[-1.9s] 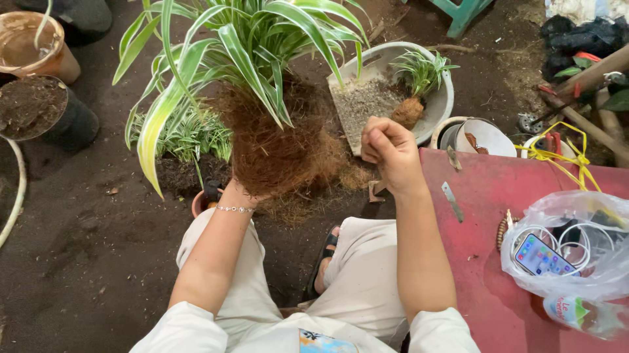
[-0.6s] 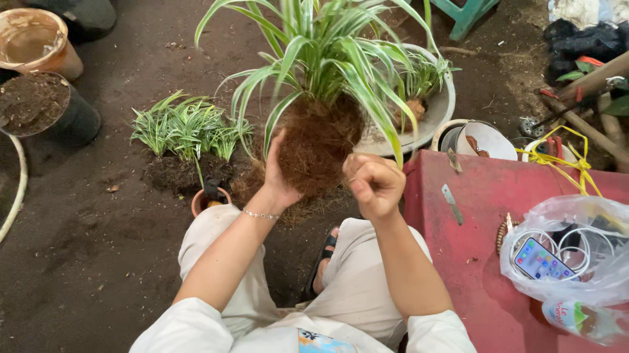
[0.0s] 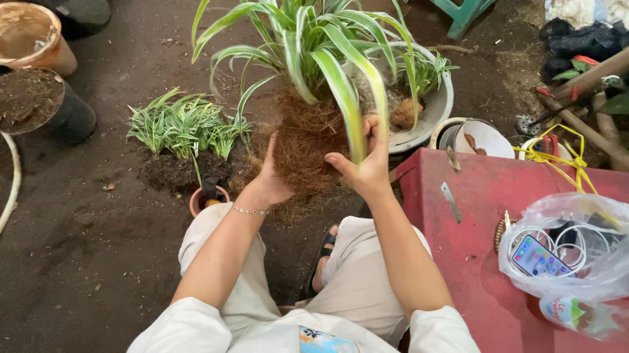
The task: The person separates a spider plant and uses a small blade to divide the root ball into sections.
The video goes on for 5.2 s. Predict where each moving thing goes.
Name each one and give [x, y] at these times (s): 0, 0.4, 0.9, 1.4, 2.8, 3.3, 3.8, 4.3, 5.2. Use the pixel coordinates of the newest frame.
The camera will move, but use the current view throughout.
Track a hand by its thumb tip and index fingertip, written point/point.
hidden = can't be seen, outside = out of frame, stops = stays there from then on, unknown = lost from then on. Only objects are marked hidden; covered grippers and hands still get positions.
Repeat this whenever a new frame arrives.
large spider plant with coir-wrapped root ball: [314, 106] [316, 103] [303, 110] [280, 104] [261, 91] [237, 85] [246, 90] [261, 95] [267, 97]
left hand: [273, 129]/[319, 134] [282, 138]/[288, 121] [304, 151]/[292, 125] [300, 139]/[256, 118] [273, 128]/[255, 114] [253, 118]/[228, 111] [260, 121]/[243, 112] [276, 126]/[251, 110] [282, 129]/[243, 119]
right hand: [326, 159]/[361, 130] [325, 141]/[361, 126] [312, 168]/[319, 154] [318, 167]/[321, 164] [441, 131]/[440, 125] [375, 163]/[380, 167] [322, 162]/[329, 139] [376, 151]/[375, 158] [361, 140]/[361, 138]

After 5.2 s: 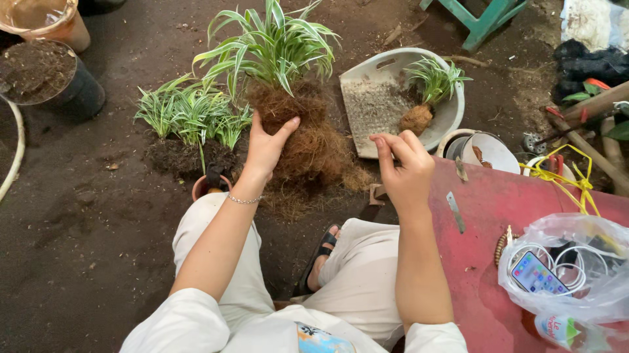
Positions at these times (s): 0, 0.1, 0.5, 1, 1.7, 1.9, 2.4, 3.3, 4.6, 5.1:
large spider plant with coir-wrapped root ball: [283, 88] [284, 88] [286, 91] [308, 100] [303, 98] [305, 100] [308, 102] [344, 140] [330, 111] [327, 120]
left hand: [296, 122]/[257, 109] [296, 123]/[260, 110] [296, 124]/[273, 108] [314, 136]/[289, 115] [306, 129]/[282, 114] [310, 133]/[277, 114] [316, 141]/[290, 119] [336, 162]/[313, 145] [331, 159]/[299, 132] [336, 159]/[306, 131]
right hand: [377, 139]/[377, 137] [383, 140]/[382, 141] [386, 145]/[386, 147] [361, 137]/[363, 137] [404, 138]/[416, 130] [365, 137]/[369, 128] [349, 152]/[346, 151] [401, 145]/[397, 148] [313, 155]/[302, 141] [326, 151]/[328, 150]

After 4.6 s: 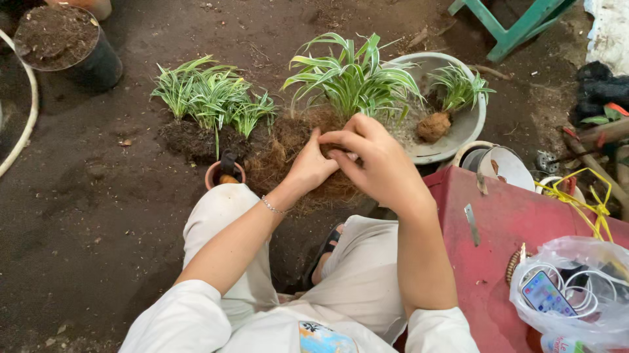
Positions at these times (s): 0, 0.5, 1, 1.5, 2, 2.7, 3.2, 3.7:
large spider plant with coir-wrapped root ball: [349, 110] [347, 118] [346, 119] [340, 114] [281, 71] [327, 96] [334, 100] [357, 122]
left hand: [347, 158]/[315, 128] [353, 158]/[323, 127] [348, 150]/[314, 128] [341, 145]/[312, 131] [298, 107]/[260, 100] [333, 131]/[314, 107] [340, 138]/[320, 113] [335, 135]/[352, 144]
right hand: [339, 154]/[329, 138] [349, 150]/[350, 149] [408, 133]/[402, 145] [431, 137]/[421, 143] [463, 183]/[469, 176] [341, 159]/[348, 141] [372, 144]/[365, 152] [405, 128]/[397, 136]

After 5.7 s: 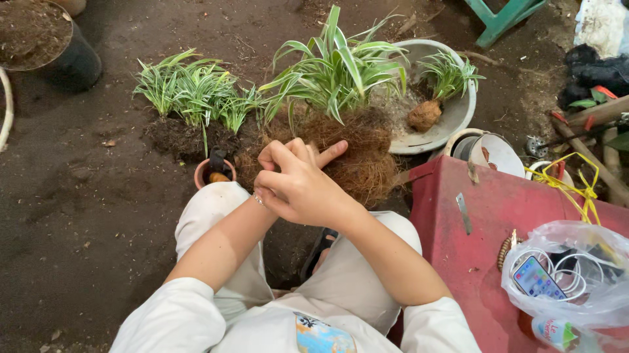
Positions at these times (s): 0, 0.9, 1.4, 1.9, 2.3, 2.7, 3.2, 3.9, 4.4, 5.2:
large spider plant with coir-wrapped root ball: [342, 116] [332, 106] stops
left hand: [320, 161]/[337, 143] [323, 122]/[319, 125] [321, 120]/[327, 125] [307, 113]/[329, 120] [324, 128]/[317, 134] [326, 127]/[320, 116] [325, 124]/[321, 118] [331, 125]/[322, 117] [330, 124]/[322, 120] [328, 123]/[325, 113]
right hand: [262, 198]/[264, 189] [391, 165]/[391, 166] [394, 169]/[391, 169] [384, 148]/[391, 142] [357, 148]/[352, 137] [352, 141]/[354, 135] [367, 137]/[370, 128] [366, 137]/[370, 130] [371, 138]/[375, 134] [360, 138]/[362, 135]

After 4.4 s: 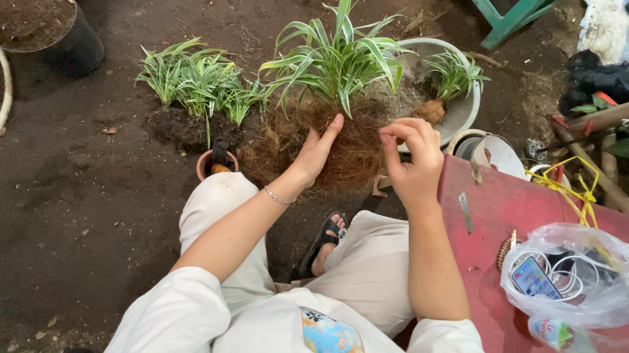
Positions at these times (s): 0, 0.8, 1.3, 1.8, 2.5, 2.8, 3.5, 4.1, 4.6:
large spider plant with coir-wrapped root ball: [342, 104] [340, 104] [341, 103] [340, 103] [342, 102] [344, 105] [355, 112] [349, 111] [347, 110]
left hand: [337, 121]/[328, 117] [335, 120]/[331, 110] [333, 120]/[328, 111] [333, 120]/[329, 114] [326, 114]/[321, 115] [311, 110]/[312, 106] [312, 115]/[336, 139] [335, 126]/[350, 132] [342, 135]/[335, 133]
right hand: [380, 137]/[385, 133] [368, 137]/[371, 133] [367, 158]/[368, 147] [368, 144]/[371, 138] [434, 133]/[428, 141] [421, 135]/[416, 141] [434, 126]/[427, 132] [402, 141]/[399, 149] [415, 144]/[411, 149]

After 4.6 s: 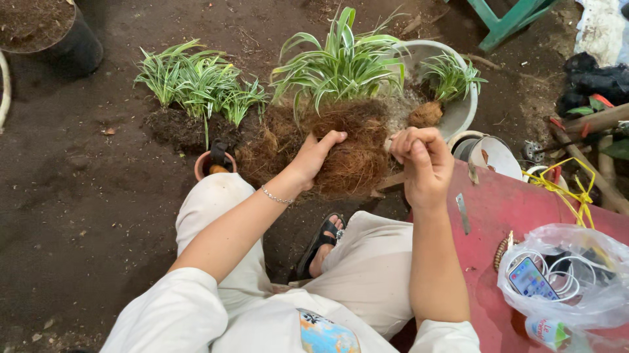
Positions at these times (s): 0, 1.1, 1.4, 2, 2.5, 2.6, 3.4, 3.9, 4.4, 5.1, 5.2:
large spider plant with coir-wrapped root ball: [346, 110] [349, 105] [352, 100] [374, 96] [339, 103] [334, 104] [282, 81] [260, 78] [286, 88] [304, 89] [300, 78]
left hand: [342, 135]/[335, 134] [346, 144]/[332, 103] [333, 118]/[313, 90] [322, 118]/[353, 117] [297, 93]/[301, 88] [314, 108]/[308, 110] [282, 132]/[283, 92] [263, 133]/[265, 90] [258, 138]/[259, 85] [278, 139]/[270, 82] [281, 126]/[272, 80]
right hand: [414, 144]/[410, 148] [357, 139]/[359, 131] [366, 122]/[361, 118] [385, 115]/[365, 113] [359, 120]/[349, 123] [356, 123]/[344, 124] [336, 201]/[352, 152] [235, 226]/[212, 211] [327, 151]/[338, 102] [339, 145]/[342, 107] [361, 133]/[374, 98]

